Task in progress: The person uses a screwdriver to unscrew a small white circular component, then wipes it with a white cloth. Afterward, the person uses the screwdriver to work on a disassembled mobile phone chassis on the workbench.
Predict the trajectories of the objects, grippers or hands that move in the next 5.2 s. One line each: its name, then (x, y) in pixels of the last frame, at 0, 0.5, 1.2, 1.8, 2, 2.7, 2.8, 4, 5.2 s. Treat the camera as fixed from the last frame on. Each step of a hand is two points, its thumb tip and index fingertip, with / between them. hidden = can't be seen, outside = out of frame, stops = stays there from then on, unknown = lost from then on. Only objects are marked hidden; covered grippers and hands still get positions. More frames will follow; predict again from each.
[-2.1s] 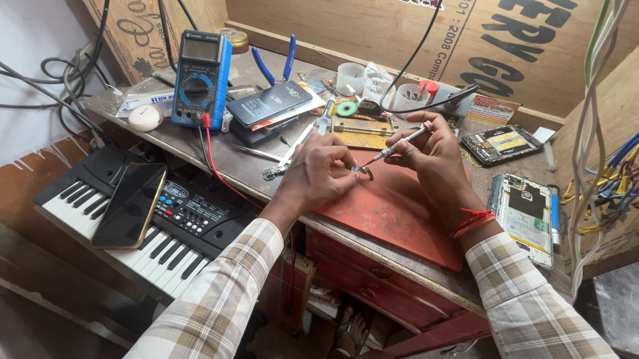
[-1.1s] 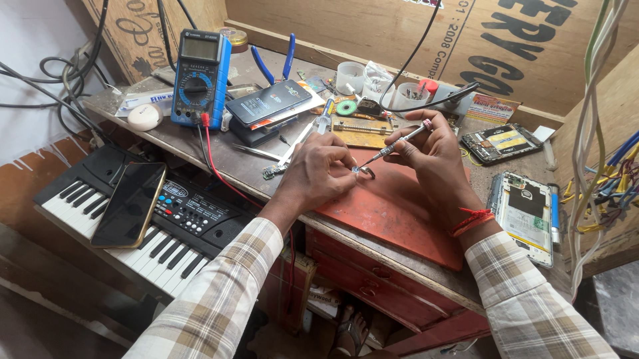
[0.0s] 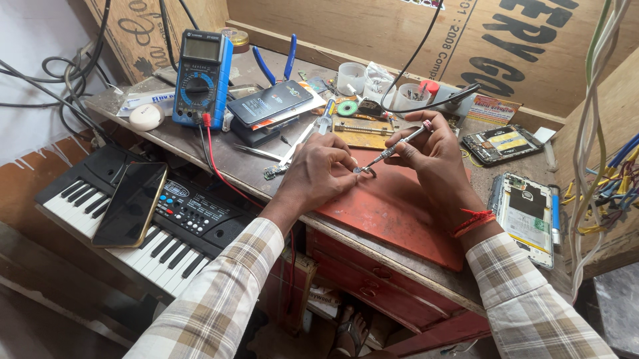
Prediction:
left hand: (361, 178)/(351, 174) (363, 180)/(353, 171) (364, 179)/(354, 172) (359, 178)/(354, 170) (362, 179)/(355, 170) (364, 179)/(356, 170) (364, 179)/(355, 171) (353, 162)/(348, 172) (354, 170)/(342, 177)
right hand: (398, 142)/(405, 119) (399, 141)/(408, 116) (400, 142)/(408, 117) (399, 141)/(407, 117) (406, 138)/(416, 116) (404, 140)/(414, 117) (403, 140)/(413, 116) (409, 133)/(417, 117) (405, 142)/(410, 122)

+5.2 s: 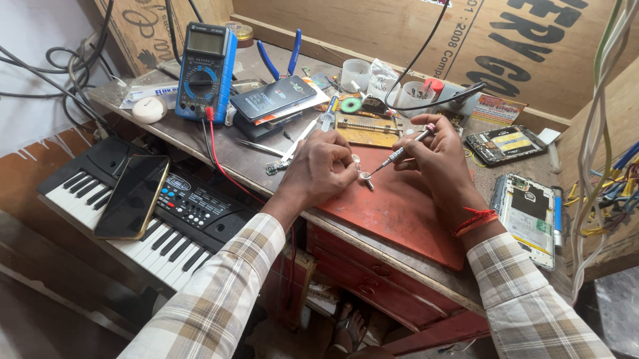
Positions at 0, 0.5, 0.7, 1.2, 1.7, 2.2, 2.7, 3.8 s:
small round white and silver component (opened earbud): (364, 176) (365, 171) (363, 176) (364, 177) (364, 164) (366, 176) (368, 169) (365, 159)
left hand: (356, 168)/(345, 174) (355, 170)/(345, 172) (354, 170)/(346, 173) (357, 170)/(346, 172) (357, 169)/(347, 171) (357, 168)/(349, 171) (360, 161)/(353, 162) (360, 156)/(344, 166)
right hand: (408, 141)/(413, 121) (411, 134)/(418, 117) (419, 132)/(426, 114) (406, 142)/(411, 124) (414, 133)/(420, 116) (413, 137)/(417, 116) (415, 135)/(420, 117) (415, 131)/(423, 113)

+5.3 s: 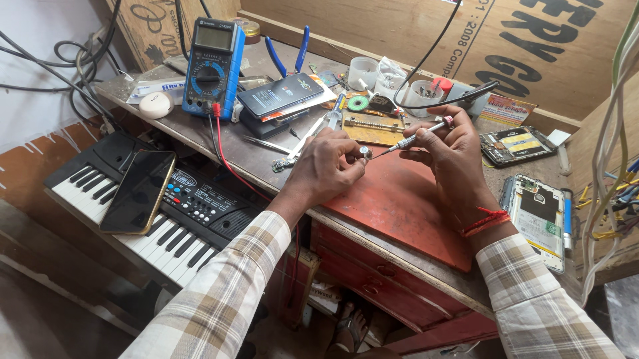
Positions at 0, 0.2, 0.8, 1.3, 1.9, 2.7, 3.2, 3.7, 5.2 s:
silver precision screwdriver: (413, 139) (414, 139) (417, 137) (412, 147) (412, 140) (412, 137) (415, 135) (414, 136) (426, 130)
right hand: (422, 128)/(429, 111) (422, 128)/(429, 111) (425, 123)/(434, 108) (410, 130)/(430, 112) (401, 139)/(423, 101) (412, 134)/(433, 110) (415, 131)/(436, 109) (414, 133)/(435, 109) (425, 127)/(444, 107)

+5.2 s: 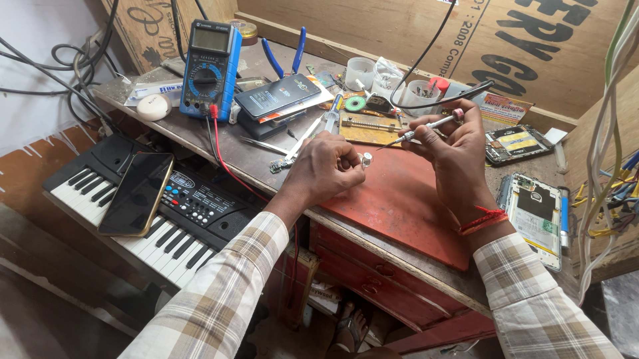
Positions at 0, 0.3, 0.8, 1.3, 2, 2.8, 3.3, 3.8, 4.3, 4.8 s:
silver precision screwdriver: (423, 130) (413, 138) (409, 146) (397, 156) (392, 161) (398, 150) (399, 156) (398, 158) stops
small round white and silver component (opened earbud): (366, 159) (366, 158) (368, 159) (373, 163) (374, 168) stops
right hand: (422, 126)/(441, 107) (414, 133)/(429, 111) (391, 152)/(389, 149) (385, 165)/(381, 163) (383, 169)/(381, 167) (387, 157)/(382, 153) (385, 165)/(384, 163) (388, 163)/(384, 164) (387, 165)/(383, 163) (387, 165)/(386, 168)

